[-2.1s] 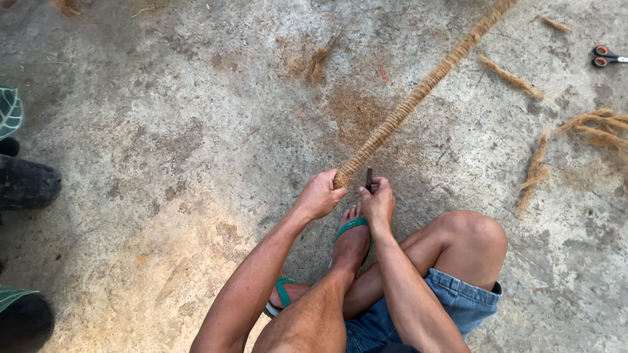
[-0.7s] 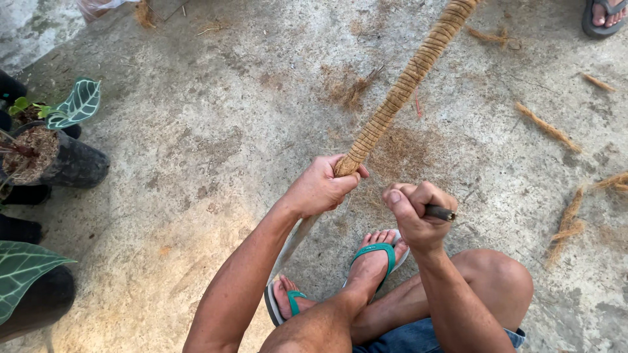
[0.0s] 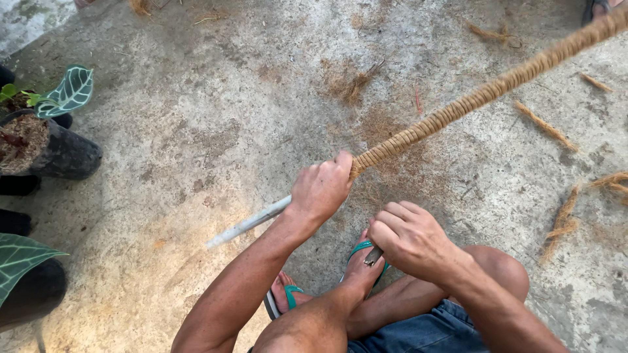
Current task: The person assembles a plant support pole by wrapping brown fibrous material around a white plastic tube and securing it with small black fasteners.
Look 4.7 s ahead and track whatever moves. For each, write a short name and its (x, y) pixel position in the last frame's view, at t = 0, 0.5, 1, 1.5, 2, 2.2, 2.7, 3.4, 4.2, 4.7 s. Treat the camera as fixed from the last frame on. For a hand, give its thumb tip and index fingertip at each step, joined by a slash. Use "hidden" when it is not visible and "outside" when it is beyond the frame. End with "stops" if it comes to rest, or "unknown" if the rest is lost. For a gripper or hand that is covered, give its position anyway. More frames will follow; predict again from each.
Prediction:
fiber-wrapped white plastic pole: (417, 132) (405, 199) (417, 206) (422, 201) (424, 193) (425, 191) (431, 173) (369, 112) (342, 115) (341, 116)
small dark thread spool tube: (376, 254) (397, 187) (391, 166) (376, 178) (374, 176) (375, 177) (379, 176) (382, 131) (383, 165) (382, 189)
left hand: (350, 173)/(340, 167) (368, 199)/(363, 197) (368, 204)/(366, 200) (367, 198)/(369, 178) (359, 194)/(365, 168) (360, 194)/(364, 174) (364, 192)/(358, 182) (360, 164)/(356, 168) (342, 161)/(349, 161) (341, 161)/(346, 160)
right hand: (372, 240)/(379, 235) (402, 185)/(406, 177) (382, 182)/(399, 172) (374, 192)/(364, 175) (376, 185)/(383, 172) (378, 185)/(377, 176) (374, 159)/(369, 140) (373, 145)/(365, 134) (360, 166)/(380, 186) (360, 188)/(384, 205)

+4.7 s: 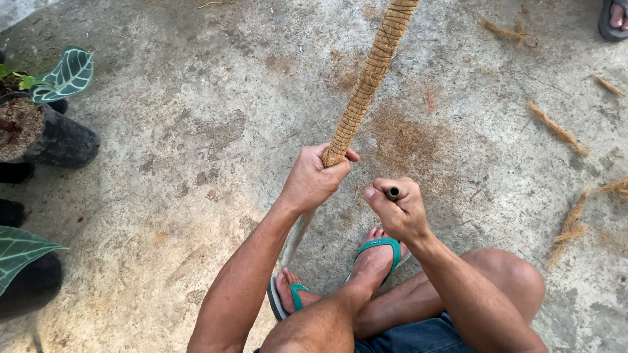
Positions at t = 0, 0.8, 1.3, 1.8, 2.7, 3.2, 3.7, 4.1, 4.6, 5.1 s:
fiber-wrapped white plastic pole: (353, 116) (412, 117) (395, 120) (413, 137) (420, 205) (423, 209) (428, 202) (430, 200) (435, 138) (373, 127)
small dark thread spool tube: (392, 193) (356, 227) (367, 231) (350, 271) (393, 163) (386, 166) (383, 186) (381, 191) (391, 179) (403, 166)
left hand: (350, 163)/(356, 161) (352, 169)/(344, 163) (353, 166)/(346, 159) (346, 166)/(340, 172) (370, 197)/(368, 194) (374, 201)/(370, 200) (369, 196)/(371, 181) (366, 203)/(366, 199) (359, 192)/(357, 187) (369, 173)/(374, 175)
right hand: (369, 191)/(394, 209) (358, 231)/(371, 219) (359, 225)/(371, 219) (374, 259)/(376, 252) (398, 173)/(407, 165) (384, 184)/(389, 166) (386, 196)/(392, 186) (384, 195)/(385, 192) (415, 168)/(423, 172) (394, 169)/(384, 165)

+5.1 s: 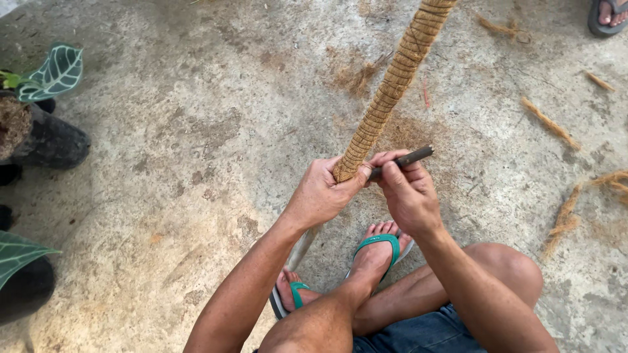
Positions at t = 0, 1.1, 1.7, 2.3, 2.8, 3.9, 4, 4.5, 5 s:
fiber-wrapped white plastic pole: (373, 123) (360, 122) (349, 119) (426, 129) (372, 116) (401, 122) (403, 122) (394, 123) (398, 124)
small dark thread spool tube: (402, 161) (414, 174) (389, 190) (370, 229) (397, 203) (399, 160) (404, 158) (414, 141) (412, 148)
left hand: (370, 169)/(374, 170) (360, 171)/(348, 182) (353, 158)/(348, 170) (366, 175)/(352, 171) (358, 159)/(350, 167) (374, 184)/(374, 152) (372, 202)/(368, 180) (356, 162)/(374, 153) (361, 177)/(375, 159)
right hand: (393, 165)/(383, 160) (385, 167)/(392, 195) (362, 182)/(382, 207) (372, 211)/(380, 210) (369, 186)/(386, 204) (363, 170)/(358, 159) (368, 168)/(362, 158) (377, 152)/(377, 158) (378, 159)/(372, 155)

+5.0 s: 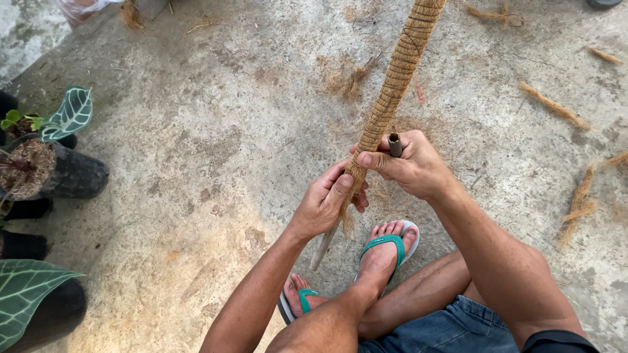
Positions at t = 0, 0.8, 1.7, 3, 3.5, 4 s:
fiber-wrapped white plastic pole: (378, 123) (385, 126) (392, 111) (358, 123) (414, 119) (428, 167)
small dark thread spool tube: (394, 145) (399, 152) (396, 152) (405, 168) (379, 215) (374, 196)
left hand: (347, 178)/(363, 159) (361, 180)/(369, 176) (356, 173)/(360, 165) (334, 167)/(352, 168) (360, 180)/(351, 166) (367, 201)/(366, 183)
right hand: (361, 160)/(357, 155) (366, 162)/(360, 159) (362, 157)/(357, 155) (372, 168)/(370, 161) (385, 205)/(375, 186) (387, 192)/(385, 181)

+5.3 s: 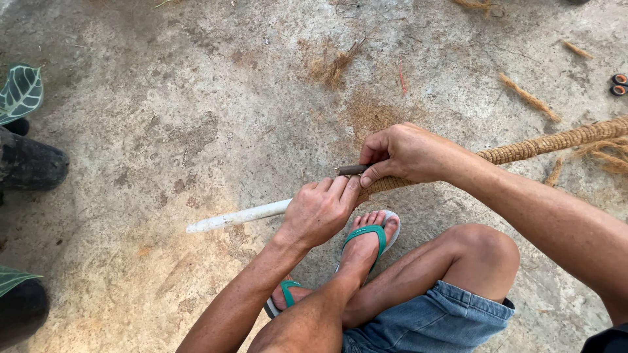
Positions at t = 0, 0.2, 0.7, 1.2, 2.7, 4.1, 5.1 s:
fiber-wrapped white plastic pole: (412, 176) (413, 175) (414, 173) (416, 112) (314, 113) (373, 110) (384, 105)
small dark thread spool tube: (354, 170) (354, 170) (356, 172) (340, 152) (353, 141) (381, 153) (389, 151)
left hand: (356, 197)/(351, 181) (359, 199)/(353, 178) (363, 198)/(354, 159) (351, 178)/(334, 146) (294, 162)/(302, 163) (322, 169)/(327, 151) (344, 176)/(332, 160)
right hand: (364, 184)/(367, 169) (364, 182)/(366, 169) (367, 181)/(368, 168) (392, 193)/(397, 186) (331, 148)/(344, 161) (349, 155)/(339, 139) (361, 152)/(348, 137)

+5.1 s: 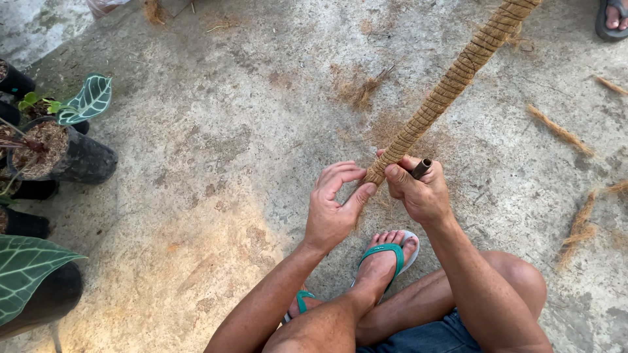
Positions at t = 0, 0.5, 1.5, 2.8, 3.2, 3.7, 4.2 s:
fiber-wrapped white plastic pole: (417, 126) (417, 122) (414, 128) (380, 127) (336, 133) (338, 134) (332, 135)
small dark thread spool tube: (420, 170) (416, 172) (416, 173) (379, 193) (395, 169) (399, 172) (379, 173)
left hand: (374, 189)/(364, 173) (362, 183)/(360, 170) (350, 161)/(351, 154) (367, 184)/(356, 182) (363, 180)/(355, 188) (354, 188)/(351, 190) (326, 164)/(354, 155)
right hand: (392, 168)/(380, 155) (388, 171)/(378, 156) (388, 173)/(378, 158) (354, 185)/(353, 173) (379, 173)/(382, 187) (382, 176)/(390, 190) (381, 172)/(376, 167)

